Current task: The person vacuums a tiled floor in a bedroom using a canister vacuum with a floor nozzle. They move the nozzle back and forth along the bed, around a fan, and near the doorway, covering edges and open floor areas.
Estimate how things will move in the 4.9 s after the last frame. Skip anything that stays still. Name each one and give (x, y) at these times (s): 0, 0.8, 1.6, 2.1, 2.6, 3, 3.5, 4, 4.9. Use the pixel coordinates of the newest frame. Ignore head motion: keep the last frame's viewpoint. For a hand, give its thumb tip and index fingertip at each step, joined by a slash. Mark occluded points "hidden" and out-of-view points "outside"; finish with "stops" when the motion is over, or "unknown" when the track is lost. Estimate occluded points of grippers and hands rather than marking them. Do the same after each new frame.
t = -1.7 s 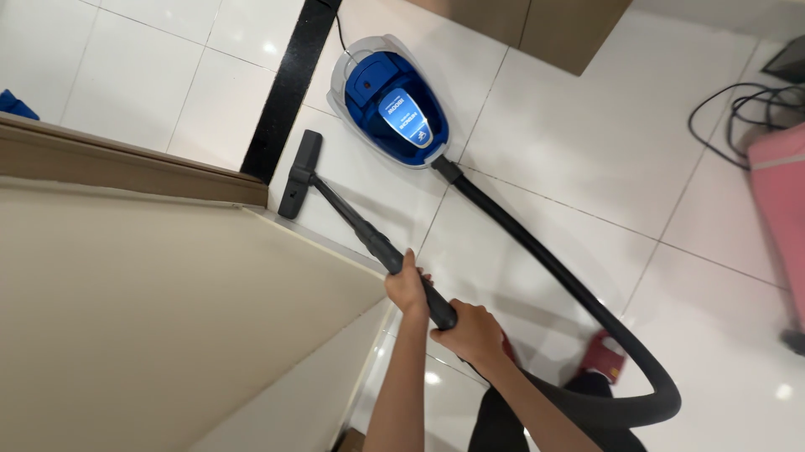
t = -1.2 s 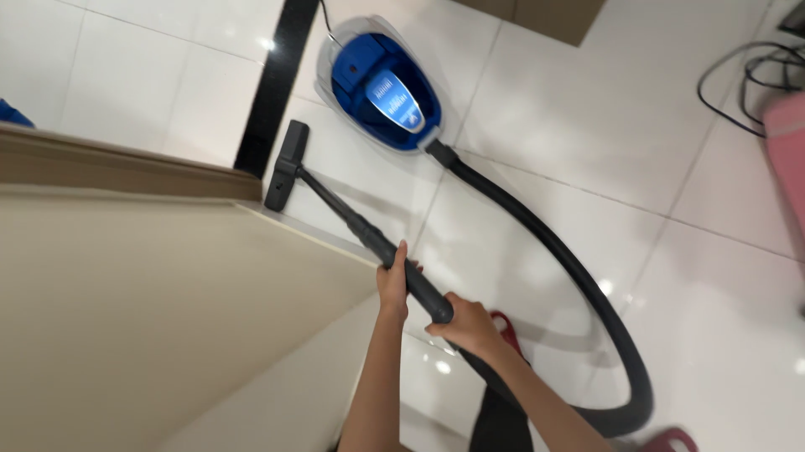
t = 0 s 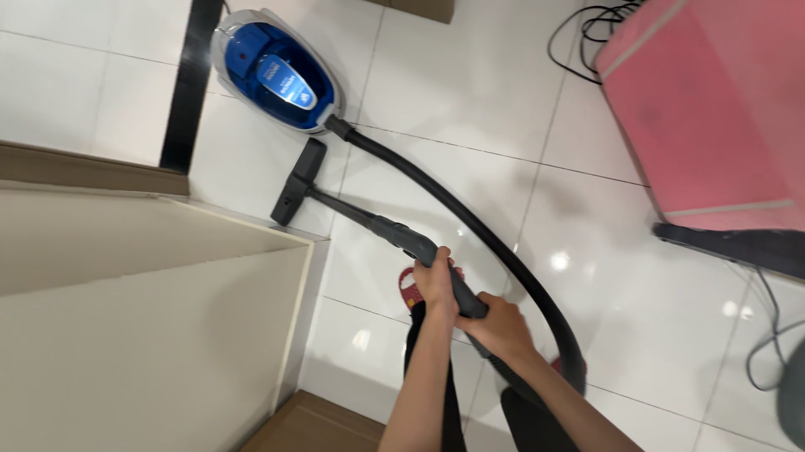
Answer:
dark grey vacuum wand with floor nozzle and hose: (396, 235) (229, 188) (307, 207) (396, 242) (501, 274) (532, 262) (444, 244) (245, 162) outside
left hand: (450, 250)/(442, 256) (261, 194)/(261, 204) (354, 218)/(352, 224) (449, 256)/(442, 259) (556, 286)/(544, 291) (611, 274)/(598, 277) (493, 243)/(498, 255) (298, 165)/(308, 178) outside
right hand: (450, 323)/(469, 319) (281, 249)/(291, 245) (368, 280)/(384, 273) (462, 327)/(480, 318) (574, 370)/(587, 348) (636, 371)/(650, 347) (562, 345)/(577, 316) (364, 262)/(375, 243) (138, 41)/(181, 38)

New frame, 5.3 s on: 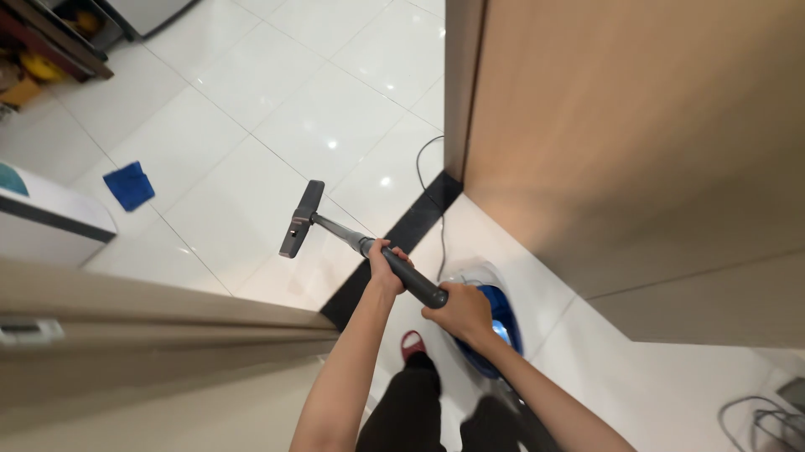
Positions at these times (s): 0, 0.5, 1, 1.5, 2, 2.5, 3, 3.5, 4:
dark grey vacuum wand with floor nozzle and hose: (364, 245) (318, 197) (319, 195) (346, 210) (459, 293) (546, 375) (455, 336) (459, 316) (555, 397)
blue and white vacuum canister: (488, 319) (488, 319) (488, 319) (603, 410) (659, 447) outside stops
left hand: (391, 242)/(393, 250) (343, 192)/(348, 200) (343, 191)/(348, 197) (371, 208)/(374, 215) (485, 289)/(487, 300) (579, 386)/(580, 398) (471, 341)/(485, 358) (446, 356)/(436, 323) (529, 400)/(542, 377)
right hand: (419, 313)/(437, 302) (367, 244)/(390, 236) (369, 245)/(389, 237) (404, 265)/(420, 256) (540, 371)/(551, 350) outside (506, 427)/(513, 423) (502, 395)/(512, 393) outside

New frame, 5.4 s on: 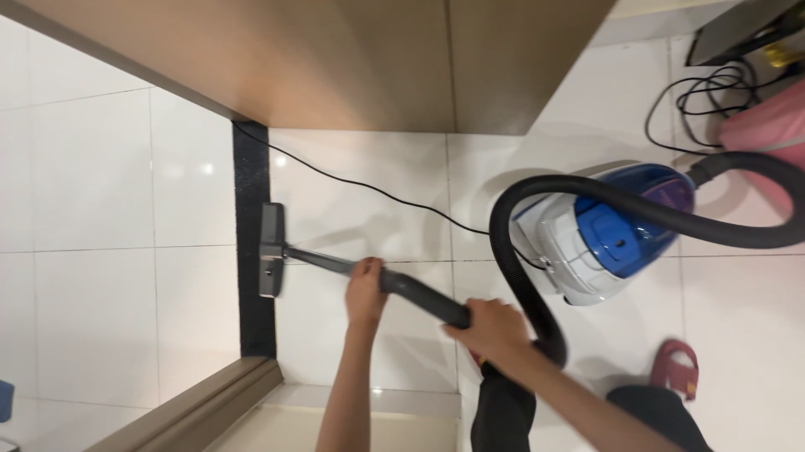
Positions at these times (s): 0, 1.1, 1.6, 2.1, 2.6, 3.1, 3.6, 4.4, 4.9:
dark grey vacuum wand with floor nozzle and hose: (384, 279) (672, 392) (707, 382) (438, 262) (329, 205) (452, 259) (666, 305) (579, 246) (426, 214)
left hand: (383, 290)/(383, 263) (651, 389)/(661, 375) (671, 381)/(695, 365) (433, 277)/(441, 248) (329, 272)/(307, 231) (444, 283)/(429, 234) (647, 312)/(657, 288) (559, 259)/(575, 242) (414, 234)/(432, 215)
right hand: (441, 332)/(467, 321) outside outside (505, 333)/(532, 341) (370, 258)/(393, 266) (526, 337)/(548, 336) outside (684, 346)/(709, 381) (465, 277)/(483, 302)

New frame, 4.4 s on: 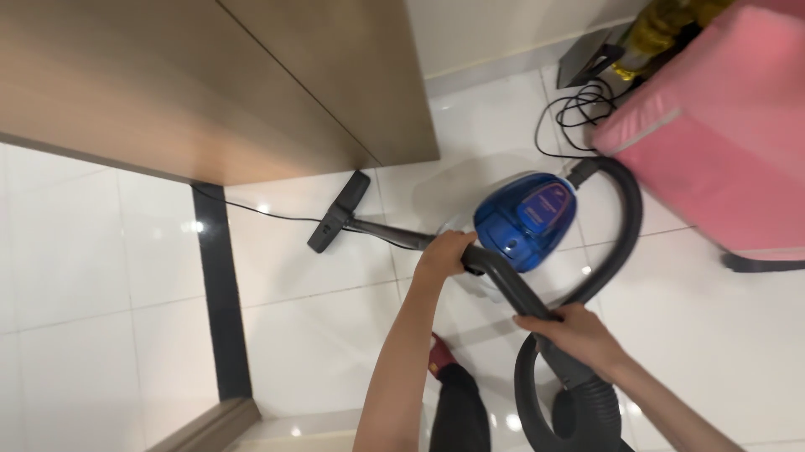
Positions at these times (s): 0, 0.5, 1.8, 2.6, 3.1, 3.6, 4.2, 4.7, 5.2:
dark grey vacuum wand with floor nozzle and hose: (458, 252) (341, 244) (329, 286) (136, 372) (149, 320) (216, 275) (191, 279) (82, 369) outside
left hand: (462, 265)/(472, 248) (345, 262)/(358, 244) (349, 308)/(330, 274) (121, 391)/(136, 388) (171, 357)/(171, 353) (263, 270)/(234, 249) (236, 275)/(225, 260) (98, 351)/(88, 355) (8, 414)/outside
right hand: (514, 319)/(537, 344) (358, 292)/(381, 310) (418, 317)/(435, 293) (203, 368)/(204, 347) (199, 329)/(224, 309) (270, 273)/(292, 255) (218, 275)/(235, 256) (138, 348)/(145, 329) (60, 400)/(66, 380)

